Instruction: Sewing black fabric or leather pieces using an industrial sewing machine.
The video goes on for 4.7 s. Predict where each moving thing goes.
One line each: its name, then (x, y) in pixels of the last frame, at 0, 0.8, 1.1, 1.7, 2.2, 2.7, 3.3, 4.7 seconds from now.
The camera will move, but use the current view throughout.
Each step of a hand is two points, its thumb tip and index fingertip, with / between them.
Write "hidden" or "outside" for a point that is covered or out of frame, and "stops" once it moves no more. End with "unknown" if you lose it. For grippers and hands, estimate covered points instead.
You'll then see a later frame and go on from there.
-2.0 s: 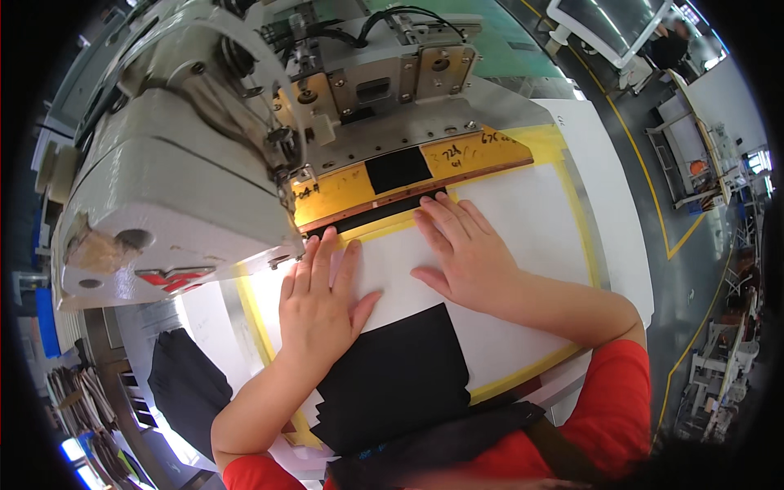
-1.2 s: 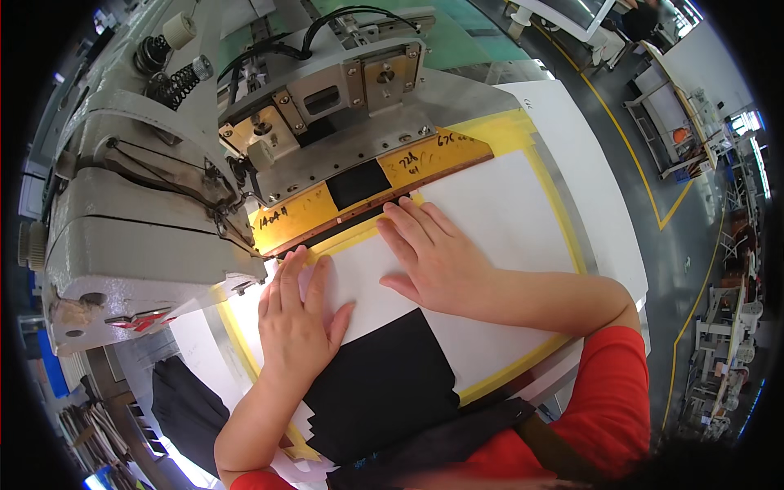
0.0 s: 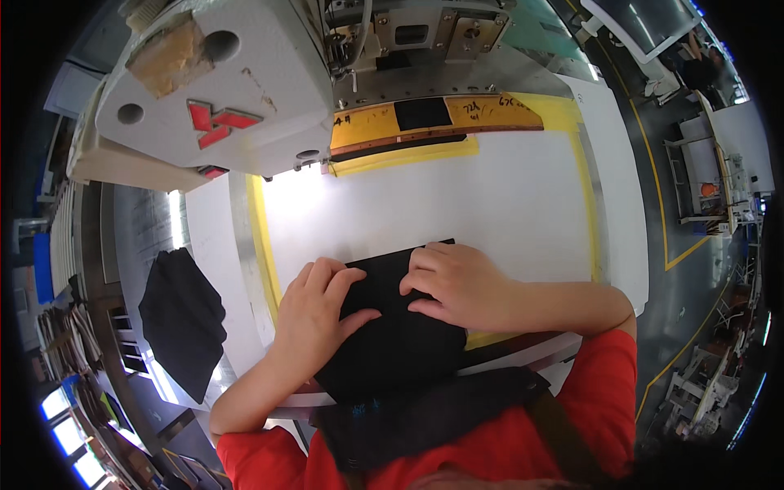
black fabric panel: (394, 306) (396, 263) (404, 210) (400, 214) (401, 213) (406, 199) (395, 200) (400, 205)
left hand: (369, 310)/(359, 274) (372, 243)/(368, 207) (372, 230)/(372, 192) (383, 231)/(367, 179) (386, 234)/(367, 177) (380, 233)/(365, 174) (369, 234)/(361, 172) (384, 234)/(362, 177)
right hand: (418, 312)/(406, 286) (398, 227)/(402, 210) (383, 158)/(398, 153) (388, 157)/(402, 152) (381, 161)/(405, 153) (437, 147)/(465, 143) (429, 212)/(436, 164) (427, 208)/(421, 156)

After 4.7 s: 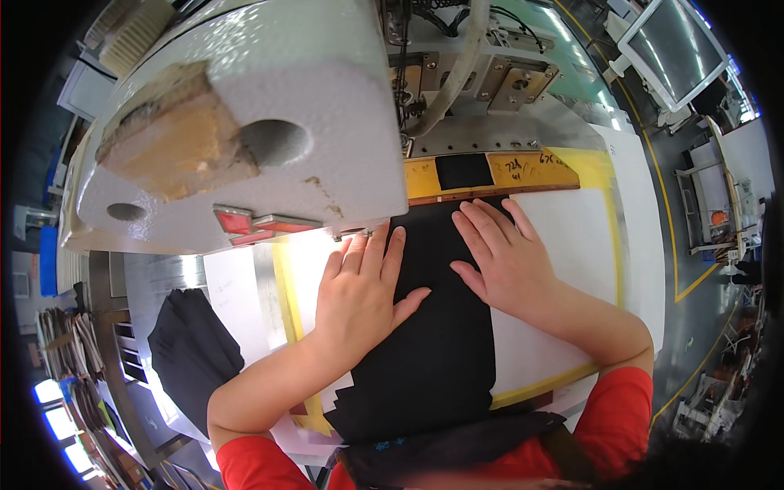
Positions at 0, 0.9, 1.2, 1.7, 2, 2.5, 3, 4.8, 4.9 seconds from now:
black fabric panel: (431, 257) (427, 258) (420, 259) (413, 269) (412, 270) (432, 265) (426, 262) (418, 249) (418, 247)
left hand: (416, 290)/(397, 230) (413, 289)/(397, 230) (408, 290)/(390, 232) (401, 292)/(382, 235) (398, 289)/(380, 235) (444, 287)/(428, 234) (478, 284)/(472, 227) (447, 359)/(445, 355) (444, 382)/(440, 364)
right hand: (460, 264)/(460, 212) (460, 266)/(457, 214) (453, 270)/(451, 216) (449, 275)/(447, 222) (457, 276)/(459, 224) (490, 280)/(490, 226) (493, 276)/(494, 222) (416, 318)/(394, 289) (427, 288)/(401, 260)

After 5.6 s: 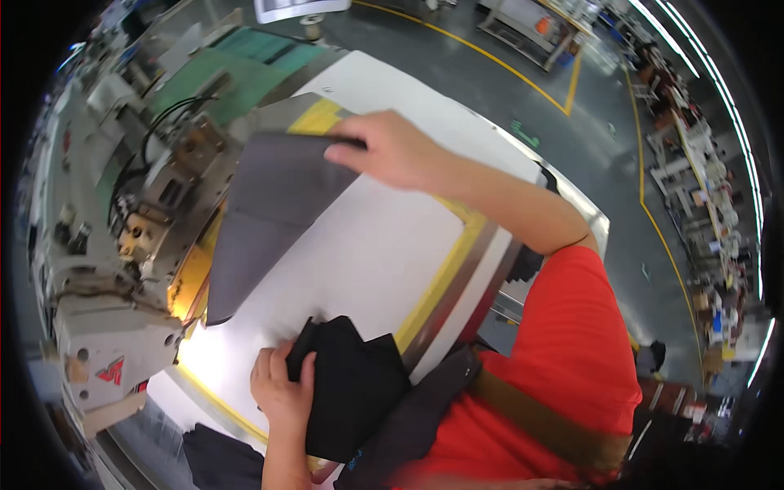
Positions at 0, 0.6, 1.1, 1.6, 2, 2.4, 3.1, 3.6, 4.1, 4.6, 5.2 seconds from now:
black fabric piece: (279, 171) (559, 141) hidden hidden hidden hidden hidden hidden hidden hidden hidden
black fabric panel: (263, 239) (563, 153) hidden hidden hidden hidden hidden hidden hidden hidden hidden
black fabric piece: (223, 459) (223, 459) (241, 477) (234, 450) (211, 403) (244, 253) (225, 235) stops
black fabric panel: (347, 377) (330, 370) stops
left hand: (310, 353)/(290, 343) (319, 357)/(291, 330) (256, 478)/outside (223, 421)/(226, 428) (217, 388)/(211, 387) (269, 339)/(247, 322) (276, 322)/(236, 293) (276, 330)/(236, 300) (279, 327)/(240, 299) (280, 327)/(240, 301) (309, 367)/(278, 344)
right hand: (341, 156)/(338, 135) (561, 173)/(556, 162) (547, 83)/(546, 87) (248, 385)/(233, 406) (251, 349)/(237, 357) (284, 244)/(263, 235) (283, 280)/(252, 235) (293, 291)/(267, 245) (297, 288)/(265, 246) (298, 288)/(267, 246) (324, 329)/(309, 316)

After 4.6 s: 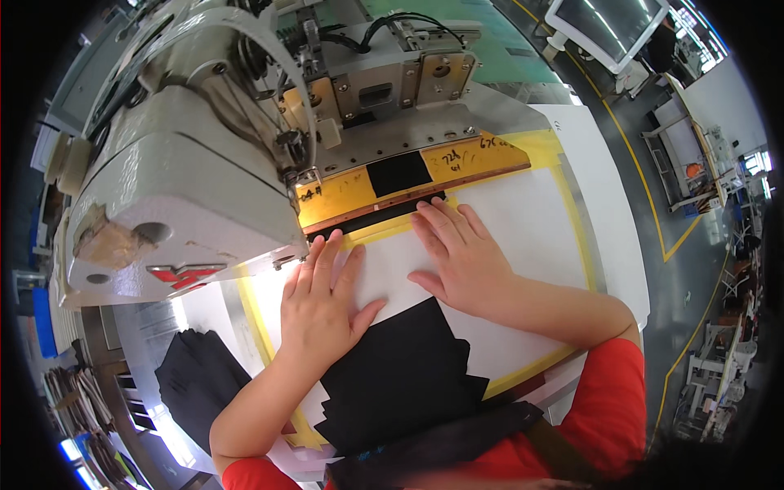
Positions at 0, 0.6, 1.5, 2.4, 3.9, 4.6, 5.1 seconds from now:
black fabric panel: (392, 360) (398, 363) (394, 283) (396, 269) (383, 274) stops
left hand: (377, 300)/(356, 249) (383, 358)/(371, 320) (361, 302)/(350, 264) (362, 301)/(346, 250) (377, 293)/(352, 244) (373, 296)/(353, 244) (370, 297)/(350, 246)
right hand: (417, 275)/(420, 217) (422, 331)/(417, 311) (361, 227)/(377, 220) (429, 203)/(454, 200) (391, 278)/(380, 229) stops

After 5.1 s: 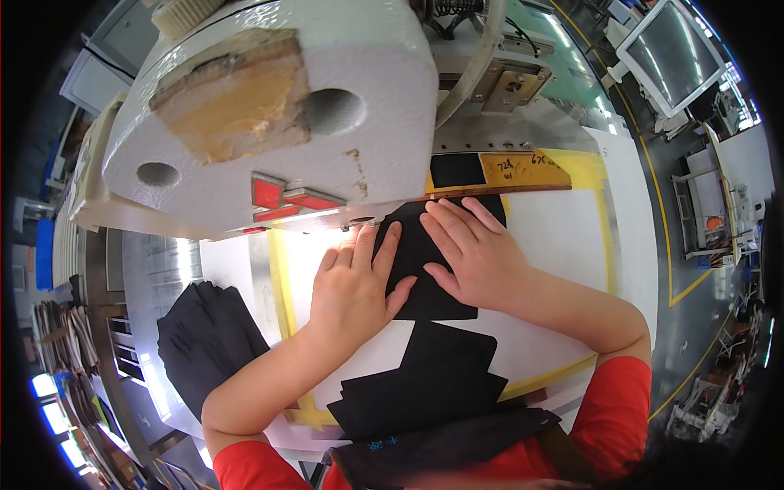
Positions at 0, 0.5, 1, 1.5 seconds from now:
black fabric panel: (414, 260) (408, 266) (416, 266) (432, 264)
left hand: (404, 280)/(396, 224) (393, 281)/(387, 225) (393, 276)/(380, 230) (406, 276)/(397, 228)
right hand: (432, 266)/(426, 216) (426, 270)/(420, 219) (450, 267)/(449, 219) (482, 267)/(480, 221)

